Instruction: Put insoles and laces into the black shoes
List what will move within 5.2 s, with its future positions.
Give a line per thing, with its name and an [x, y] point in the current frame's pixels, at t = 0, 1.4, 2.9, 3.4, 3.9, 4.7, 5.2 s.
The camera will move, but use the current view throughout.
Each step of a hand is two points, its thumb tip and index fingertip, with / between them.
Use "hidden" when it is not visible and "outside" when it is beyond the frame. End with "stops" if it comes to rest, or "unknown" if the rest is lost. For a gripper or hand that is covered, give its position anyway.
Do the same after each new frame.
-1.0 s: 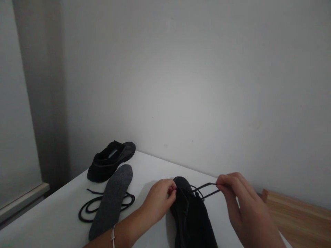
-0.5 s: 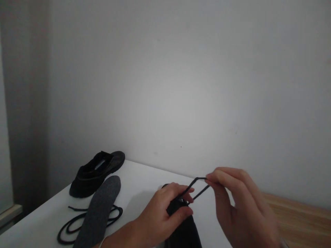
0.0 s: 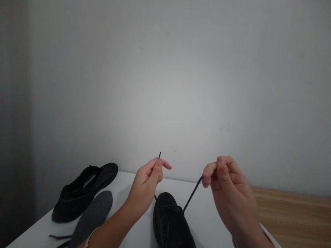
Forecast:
black shoelace: [188, 201] [173, 208] [173, 214] [205, 193] [192, 190] [180, 204] [177, 210]
black shoe: [172, 224] [173, 213] [172, 215] [185, 216] [172, 216] stops
left hand: [163, 158]/[170, 168] [165, 217]/[161, 221] [162, 188]/[162, 192] [204, 206]/[208, 217] [190, 182]/[193, 213] [143, 173]/[144, 180] [156, 217]/[157, 222]
right hand: [221, 161]/[217, 168] [187, 218]/[193, 228] [192, 200]/[195, 209] [220, 166]/[205, 178] [185, 183]/[179, 185] [222, 181]/[219, 179] [188, 212]/[193, 217]

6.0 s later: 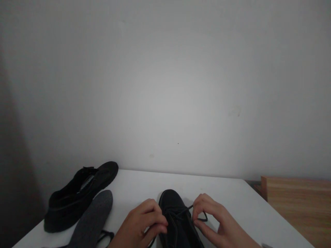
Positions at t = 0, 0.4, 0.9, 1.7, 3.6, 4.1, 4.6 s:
black shoelace: [183, 212] [182, 212] [180, 212] [175, 213] [179, 213] stops
black shoe: [178, 222] [179, 222] [177, 221] [175, 225] hidden hidden [166, 236]
left hand: [168, 226]/[168, 231] [163, 227]/[165, 229] [163, 227]/[170, 234] [163, 229]/[172, 223] unknown
right hand: [196, 218]/[196, 224] [194, 218]/[196, 226] [195, 229]/[192, 224] [205, 228]/[186, 219] [196, 197]/[187, 217] [197, 199]/[192, 216] [190, 184]/[188, 176]

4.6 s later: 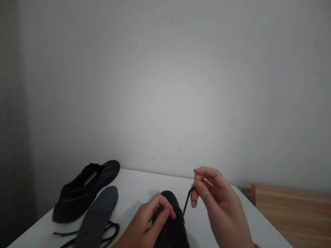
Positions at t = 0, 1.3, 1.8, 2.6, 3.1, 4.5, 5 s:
black shoelace: [187, 202] [181, 215] [177, 215] [177, 215] [180, 209] [163, 203] [161, 218]
black shoe: [172, 225] [175, 220] [170, 224] [170, 221] [171, 224] [173, 231] [175, 232]
left hand: [172, 214]/[172, 221] [174, 225]/[174, 226] [167, 202]/[167, 204] [174, 225]/[173, 219] [166, 210]/[168, 218] [174, 214]/[176, 205] [178, 219]/[187, 220]
right hand: [198, 180]/[196, 174] [193, 216]/[193, 213] [180, 225]/[175, 223] [178, 214]/[179, 217] [181, 213]/[181, 220] [179, 214]/[169, 208] [181, 207]/[174, 200]

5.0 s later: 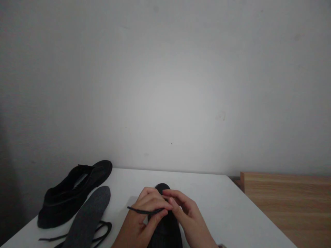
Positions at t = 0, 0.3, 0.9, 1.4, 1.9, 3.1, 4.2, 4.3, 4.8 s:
black shoelace: [151, 211] [153, 218] [168, 201] [164, 205] [165, 205] [165, 202] [173, 201] [173, 199] [174, 202]
black shoe: [167, 224] [167, 225] [165, 217] [165, 217] [165, 217] [165, 214] [172, 228] [172, 228] [173, 207]
left hand: [166, 210]/[175, 210] [171, 216]/[179, 218] [152, 184]/[158, 189] [148, 181]/[150, 182] [152, 206]/[155, 211] [153, 225]/[166, 216] [180, 195]/[175, 199] [181, 196]/[176, 205] [171, 212]/[179, 214]
right hand: [170, 199]/[164, 194] [173, 202]/[172, 182] [187, 186]/[184, 178] [184, 192]/[186, 200] [182, 210]/[181, 213] [174, 223]/[164, 216] [173, 192]/[170, 195] [171, 190]/[168, 192] [177, 192]/[165, 197]

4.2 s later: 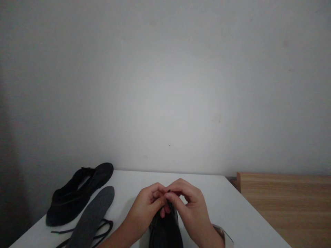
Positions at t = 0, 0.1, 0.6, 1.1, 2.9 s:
black shoelace: [168, 200] [168, 198] [170, 201] [167, 208] [165, 207]
black shoe: [165, 225] [165, 225] [168, 206] [167, 214] [167, 212]
left hand: [173, 195]/[169, 198] [174, 196]/[170, 204] [166, 210]/[173, 212] unknown
right hand: [167, 192]/[164, 194] [166, 190]/[162, 193] [171, 192]/[161, 197] [165, 211]/[166, 205] [169, 210]/[167, 207]

